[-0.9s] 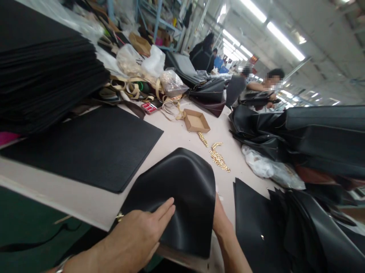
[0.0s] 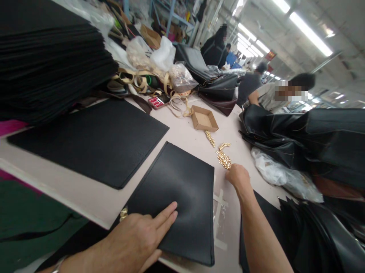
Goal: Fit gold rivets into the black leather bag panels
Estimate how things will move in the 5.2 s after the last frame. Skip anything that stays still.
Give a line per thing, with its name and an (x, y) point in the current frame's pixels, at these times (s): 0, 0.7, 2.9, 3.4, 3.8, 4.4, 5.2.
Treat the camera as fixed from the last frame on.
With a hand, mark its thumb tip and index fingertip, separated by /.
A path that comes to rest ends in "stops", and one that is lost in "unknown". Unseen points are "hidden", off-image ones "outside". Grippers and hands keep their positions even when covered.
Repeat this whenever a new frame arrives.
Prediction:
black leather panel: (176, 202) (178, 200) (258, 251) (258, 251) (258, 251) hidden hidden
gold rivet post: hidden hidden (163, 245) (144, 240) (141, 229) (124, 193) (108, 155)
left hand: (151, 245)/(176, 216) (163, 255)/(174, 219) (163, 256)/(182, 208) (145, 262)/(168, 198) (142, 252)/(169, 198) (107, 235)/(151, 193) (58, 203)/(97, 181)
right hand: (231, 172)/(230, 170) (180, 211)/(178, 212) (252, 252)/(250, 234) (156, 251)/(137, 245) (151, 240)/(131, 237) (133, 224)/(122, 214) (110, 156)/(111, 154)

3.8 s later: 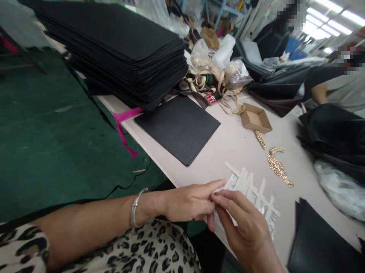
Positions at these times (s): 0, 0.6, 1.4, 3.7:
black leather panel: (180, 129) (180, 129) (180, 129) (192, 152)
gold rivet post: (211, 196) (200, 169) (189, 140) (195, 170)
left hand: (214, 213)/(227, 181) (192, 191)/(213, 173) (167, 161)/(179, 153) (177, 159)/(176, 163)
right hand: (222, 207)/(211, 198) (201, 191)/(192, 182) (187, 137)/(185, 136) (196, 176)/(193, 174)

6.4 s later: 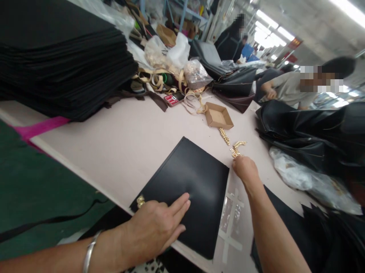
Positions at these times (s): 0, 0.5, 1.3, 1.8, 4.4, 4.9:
black leather panel: (187, 193) (186, 195) (187, 190) (187, 191) (294, 256) hidden
gold rivet cap: hidden (226, 171) (186, 202) (187, 203) hidden hidden
left hand: (178, 227)/(189, 205) (180, 229)/(187, 207) (180, 229)/(185, 208) (181, 228)/(185, 207) (149, 228)/(176, 175) (96, 182)/(122, 155)
right hand: (237, 162)/(235, 163) (227, 170)/(226, 171) (191, 206)/(187, 203) (189, 204)/(188, 206) (174, 223)/(150, 217) unknown

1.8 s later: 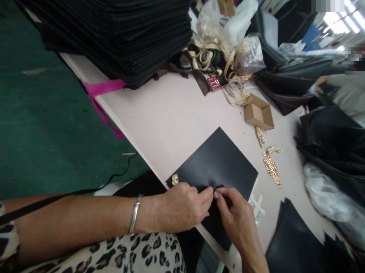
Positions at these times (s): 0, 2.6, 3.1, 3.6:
black leather panel: (216, 180) outside hidden hidden
left hand: (209, 213)/(213, 196) (192, 207)/(232, 168) (159, 153)/(179, 132) outside/(25, 0)
right hand: (218, 194)/(215, 195) (222, 213)/(206, 202) unknown

